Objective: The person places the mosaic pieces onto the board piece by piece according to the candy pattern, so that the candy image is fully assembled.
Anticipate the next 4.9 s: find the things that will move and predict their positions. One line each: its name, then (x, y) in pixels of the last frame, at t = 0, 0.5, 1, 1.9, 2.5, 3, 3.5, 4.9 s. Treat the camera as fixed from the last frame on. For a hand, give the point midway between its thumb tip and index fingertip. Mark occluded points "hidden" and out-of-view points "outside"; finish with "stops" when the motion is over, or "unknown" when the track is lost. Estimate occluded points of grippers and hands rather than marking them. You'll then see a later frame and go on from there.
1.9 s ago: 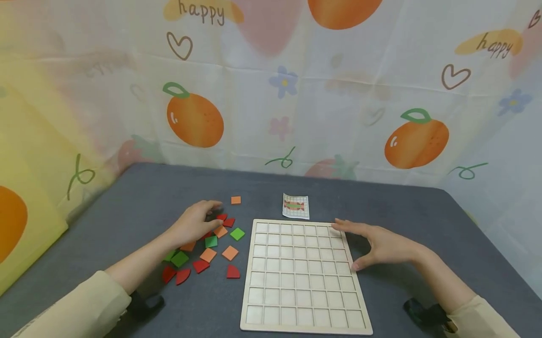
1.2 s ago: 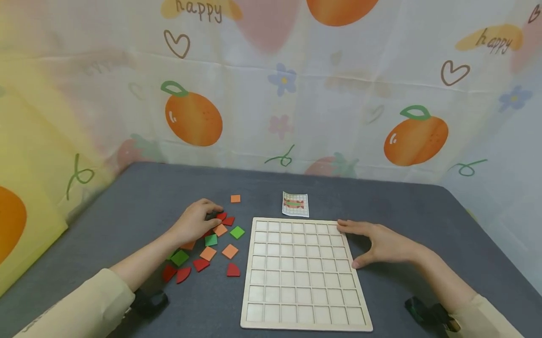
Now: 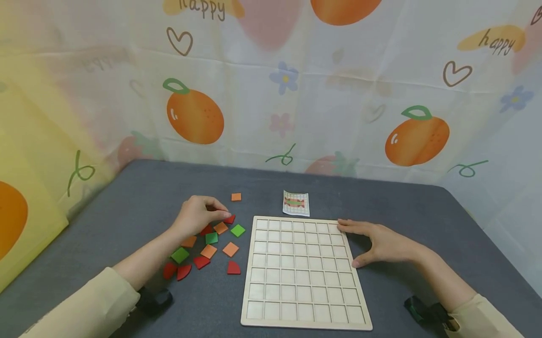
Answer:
red quarter-circle tile: (227, 215) (240, 220) (255, 227) (260, 244) stops
left hand: (225, 215) (238, 214) (251, 222) (256, 239) (256, 243) (257, 244) (252, 230) (195, 216)

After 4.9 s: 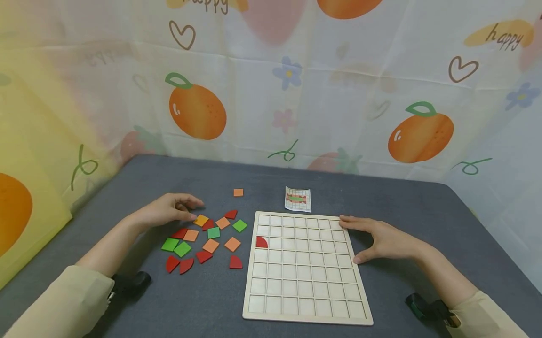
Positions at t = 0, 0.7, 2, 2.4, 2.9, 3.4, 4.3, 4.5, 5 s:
yellow-orange square tile: (201, 221) (201, 220) (209, 215) (224, 219) (247, 232) (260, 249) (261, 255) stops
left hand: (197, 211) (199, 220) (207, 213) (222, 217) (244, 228) (255, 245) (256, 250) stops

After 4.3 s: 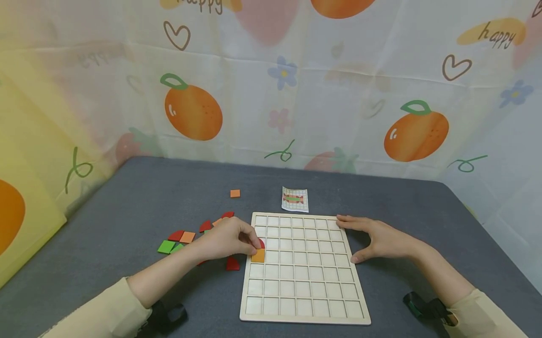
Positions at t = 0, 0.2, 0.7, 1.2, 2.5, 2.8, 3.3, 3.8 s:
left hand: (253, 251) (253, 252) (252, 252) (247, 239) (230, 264) stops

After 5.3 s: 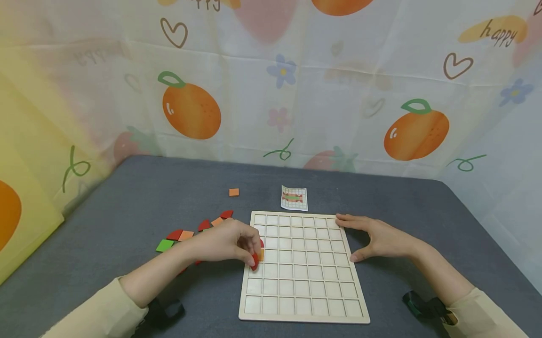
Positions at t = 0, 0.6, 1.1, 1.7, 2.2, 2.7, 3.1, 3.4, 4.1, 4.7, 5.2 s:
red quarter-circle tile: (227, 214) (227, 214) (227, 214) (227, 214) (227, 214) (227, 214) (227, 214) (228, 214) (228, 213) (230, 209) (253, 223)
left hand: (252, 260) (254, 265) (253, 266) (254, 258) (236, 221) (218, 208) (226, 211) (227, 212) (226, 214) (230, 205) (249, 220)

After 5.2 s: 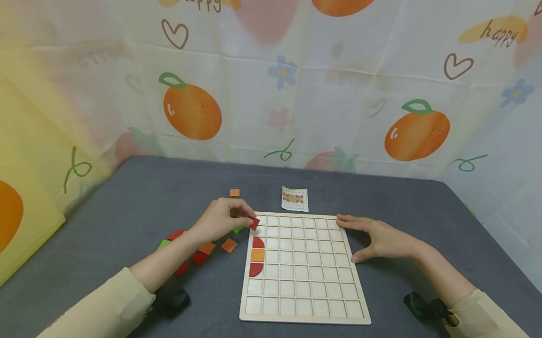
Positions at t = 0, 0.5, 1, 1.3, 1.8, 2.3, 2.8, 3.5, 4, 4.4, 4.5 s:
red quarter-circle tile: (254, 223) (267, 255) (272, 263) (273, 268) stops
left hand: (250, 221) (262, 250) (266, 259) (266, 263) (269, 267) (270, 267) (271, 262) (235, 215) (212, 212) (204, 218) (204, 219)

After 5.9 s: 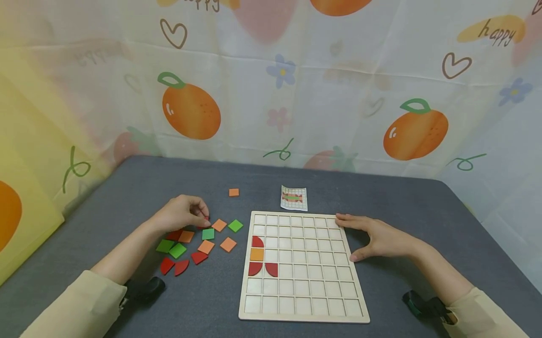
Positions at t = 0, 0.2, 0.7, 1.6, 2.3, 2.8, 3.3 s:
red quarter-circle tile: (206, 219) (206, 217) (215, 210) (253, 226) (271, 240) stops
left hand: (205, 220) (206, 219) (215, 213) (250, 224) (267, 237) stops

